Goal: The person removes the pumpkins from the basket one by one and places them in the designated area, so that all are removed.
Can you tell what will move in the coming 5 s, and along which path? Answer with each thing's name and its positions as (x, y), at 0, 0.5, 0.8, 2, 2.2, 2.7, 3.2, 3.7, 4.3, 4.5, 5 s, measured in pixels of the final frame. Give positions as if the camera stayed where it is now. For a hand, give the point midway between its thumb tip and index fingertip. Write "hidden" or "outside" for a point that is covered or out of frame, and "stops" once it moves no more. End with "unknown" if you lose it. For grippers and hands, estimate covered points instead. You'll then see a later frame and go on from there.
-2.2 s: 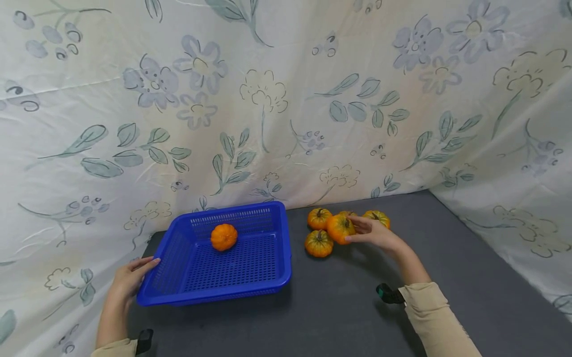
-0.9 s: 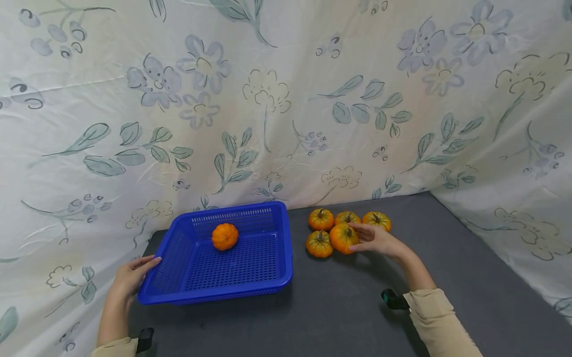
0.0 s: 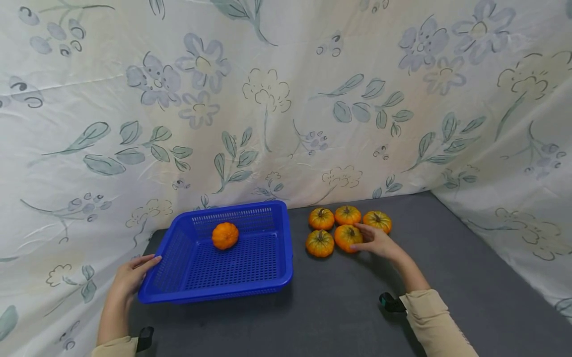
right hand: (355, 235) (354, 230) (352, 224) (290, 212) (278, 215) (258, 221) (243, 226) (235, 213) (230, 196) (228, 199) (215, 224)

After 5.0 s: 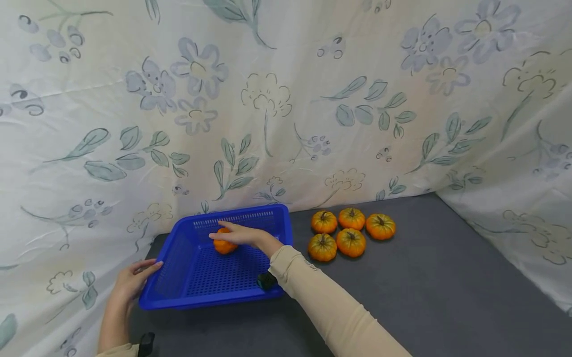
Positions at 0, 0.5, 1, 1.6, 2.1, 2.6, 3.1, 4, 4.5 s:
small orange pumpkin: (225, 241) (226, 240) (229, 249) (240, 265) (237, 262) (240, 273) (238, 275) (240, 248) (267, 237)
right hand: (215, 229) (220, 229) (223, 229) (235, 261) (238, 260) (241, 270) (239, 270) (244, 243) (273, 231)

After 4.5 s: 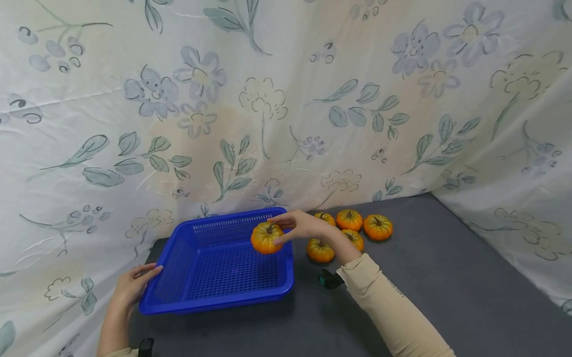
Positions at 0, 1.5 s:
small orange pumpkin: (266, 238) (364, 235)
right hand: (272, 232) (370, 230)

